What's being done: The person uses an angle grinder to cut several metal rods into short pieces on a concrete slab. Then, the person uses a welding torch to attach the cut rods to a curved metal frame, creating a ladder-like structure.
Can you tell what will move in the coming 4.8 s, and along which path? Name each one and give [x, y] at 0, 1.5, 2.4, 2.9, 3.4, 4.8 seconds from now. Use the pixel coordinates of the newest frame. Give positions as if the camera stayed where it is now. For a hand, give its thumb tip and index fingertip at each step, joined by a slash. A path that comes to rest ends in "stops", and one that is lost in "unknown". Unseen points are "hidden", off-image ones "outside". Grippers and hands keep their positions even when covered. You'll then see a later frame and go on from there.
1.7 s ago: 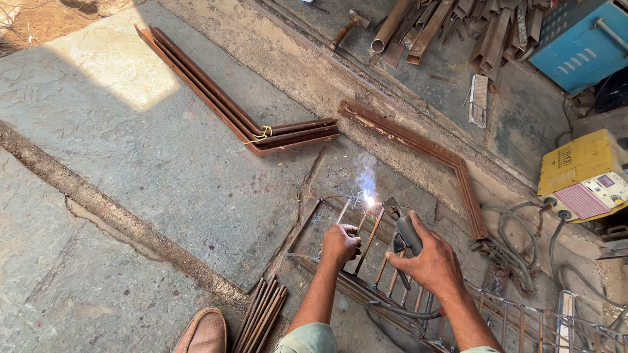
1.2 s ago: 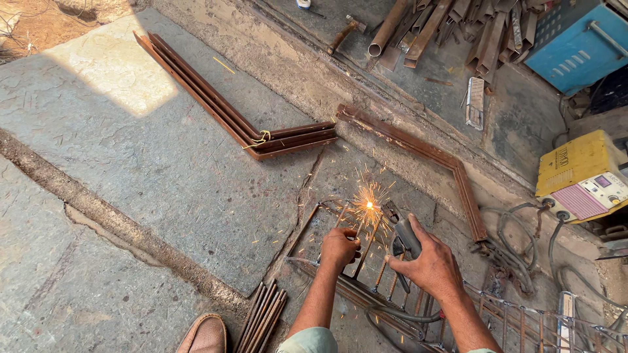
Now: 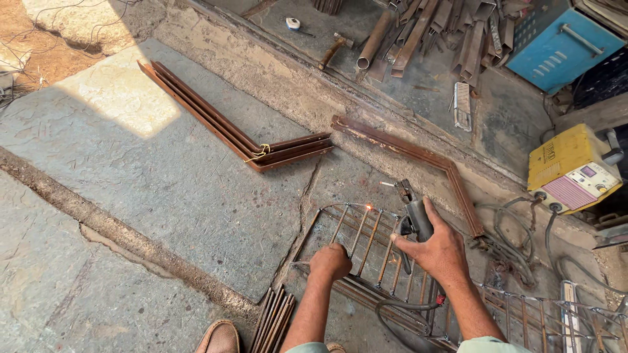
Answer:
welding electrode holder: [416, 214] [419, 262] [391, 269] [386, 267] [390, 268] [427, 264]
short rusty metal rod: hidden hidden hidden [266, 288] [265, 259] [399, 264]
left hand: [342, 260]/[337, 254] [295, 209]/[293, 208] [263, 292]/[257, 291] [262, 280]/[262, 281] [276, 235]/[273, 232] [440, 262]/[428, 271]
right hand: [394, 241]/[430, 196] [401, 288]/[416, 233] [384, 304]/[395, 252] [374, 300]/[390, 245] [380, 304]/[395, 251] [496, 227]/[503, 232]

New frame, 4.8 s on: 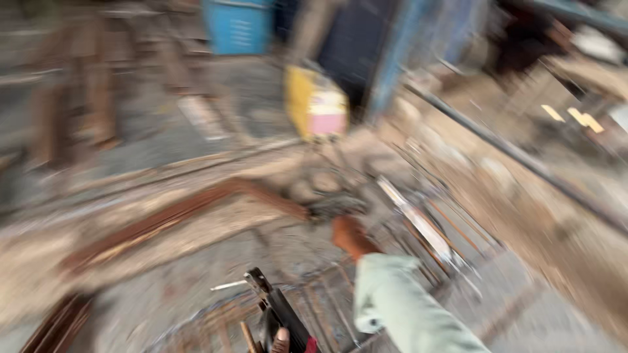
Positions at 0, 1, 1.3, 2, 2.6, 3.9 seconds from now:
welding electrode holder: [280, 309] [331, 271] [331, 267] outside outside outside
short rusty metal rod: [250, 341] [305, 286] [304, 280] outside outside outside
left hand: [288, 299]/[287, 312] [332, 281]/[325, 293] [326, 270]/[325, 296] outside outside outside
right hand: [318, 208]/[329, 203] [358, 230]/[372, 228] [349, 189]/[360, 181] outside/[245, 329] outside outside

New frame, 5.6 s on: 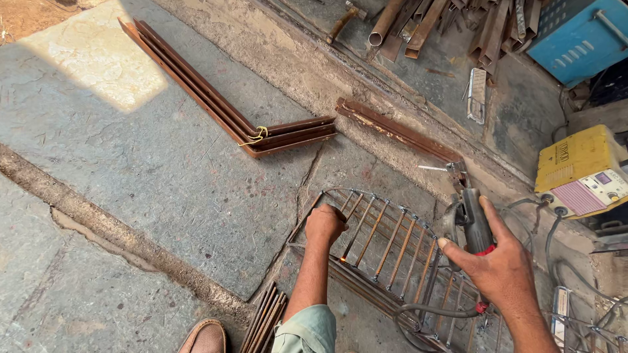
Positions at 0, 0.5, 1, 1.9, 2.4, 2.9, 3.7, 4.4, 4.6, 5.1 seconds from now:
welding electrode holder: [473, 216] [444, 213] [447, 213] [444, 214] [443, 214] [424, 203] [438, 204] [454, 194] [449, 194] [451, 188]
short rusty metal rod: [336, 222] [336, 221] [337, 220] [336, 220] [333, 224] [234, 264] stops
short rusty metal rod: hidden hidden hidden hidden hidden hidden [312, 230] [313, 201] stops
left hand: [348, 228]/[343, 219] [349, 229]/[342, 219] [347, 226]/[344, 217] [345, 224]/[345, 217] [339, 224]/[336, 215] [233, 261]/[235, 252] [304, 247]/[309, 236] [299, 213]/[290, 210] [306, 210]/[297, 206] [316, 203]/[312, 205]
right hand: [442, 247]/[486, 202] [419, 245]/[455, 195] [417, 240]/[456, 198] [417, 242]/[455, 200] [419, 246]/[455, 201] [406, 245]/[432, 186] [413, 239]/[447, 182] [427, 220]/[464, 183] [425, 221]/[461, 183] [426, 212]/[464, 178]

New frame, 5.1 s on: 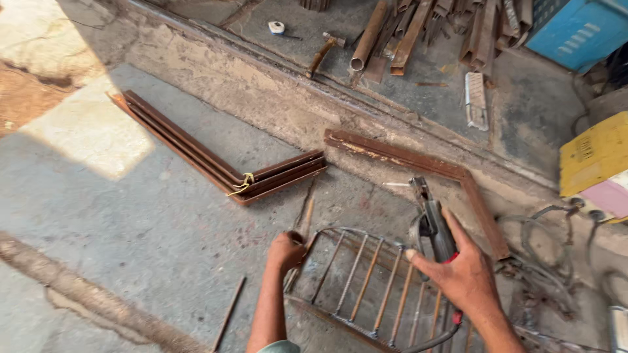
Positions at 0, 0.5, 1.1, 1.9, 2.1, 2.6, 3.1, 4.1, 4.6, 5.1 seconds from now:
welding electrode holder: [434, 223] [433, 227] [427, 228] [424, 228] [422, 229] [420, 229] [405, 242] stops
short rusty metal rod: [299, 240] [334, 266] [337, 264] [338, 265] [338, 265] [336, 262] [337, 239] stops
left hand: [306, 243]/[303, 245] [337, 264]/[337, 260] [340, 266]/[338, 257] [339, 264]/[340, 260] [339, 265]/[340, 259] [337, 262]/[336, 255] [330, 243]/[338, 237] [330, 239]/[331, 239] [326, 236]/[330, 237] [328, 244]/[329, 240]
right hand: [408, 255]/[448, 207] [405, 258]/[446, 214] [401, 258]/[440, 211] [399, 257]/[436, 211] [398, 257]/[435, 210] [398, 261]/[432, 216] [387, 282]/[410, 229] [391, 286]/[411, 231] [392, 287]/[413, 232] [389, 282]/[410, 227]

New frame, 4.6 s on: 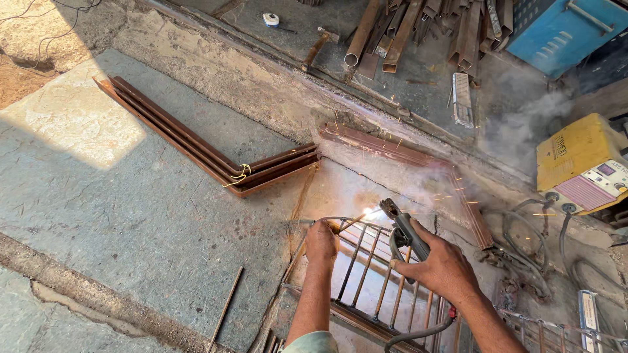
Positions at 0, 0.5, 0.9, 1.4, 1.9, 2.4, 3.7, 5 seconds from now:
welding electrode holder: [407, 232] [406, 232] [406, 232] [406, 232] [409, 223] [408, 221] [403, 224] [384, 238]
short rusty metal rod: [339, 230] [338, 231] [339, 230] [337, 231] [338, 235] [339, 253] [341, 249] [341, 247]
left hand: [327, 226]/[330, 227] [328, 235]/[329, 231] [333, 231]/[332, 229] [330, 228]/[331, 227] [332, 239]/[336, 234] [343, 256]/[339, 248] [339, 252]/[340, 245] [338, 250]/[337, 245]
right hand: [395, 271]/[414, 221] [393, 266]/[412, 215] [392, 268]/[411, 217] [396, 271]/[412, 218] [391, 258]/[417, 209] [390, 255]/[416, 209] [387, 257]/[411, 210] [377, 279]/[389, 221]

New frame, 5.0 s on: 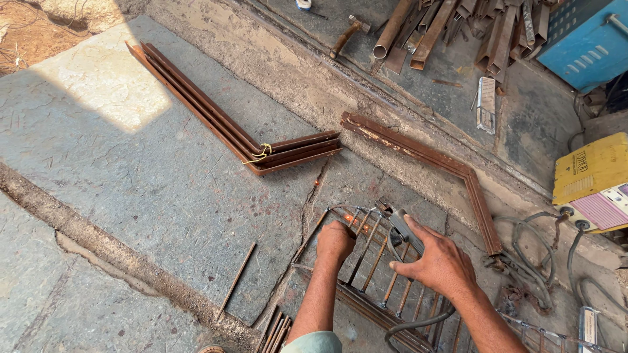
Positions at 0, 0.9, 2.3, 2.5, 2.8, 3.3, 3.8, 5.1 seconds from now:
welding electrode holder: [404, 232] [402, 232] [431, 232] [433, 267] [413, 290] [392, 298] [387, 298] [382, 300]
left hand: [351, 241]/[351, 235] [349, 238]/[352, 234] [357, 248]/[351, 236] [355, 248]/[351, 238] [353, 246]/[351, 236] [346, 240]/[339, 232] [344, 240]/[341, 231] [346, 231]/[341, 225]
right hand: [394, 271]/[410, 216] [392, 272]/[405, 215] [416, 274]/[439, 217] [413, 305]/[437, 249] [398, 331]/[412, 269] [383, 339]/[392, 281] [379, 342]/[389, 279] [380, 345]/[382, 274]

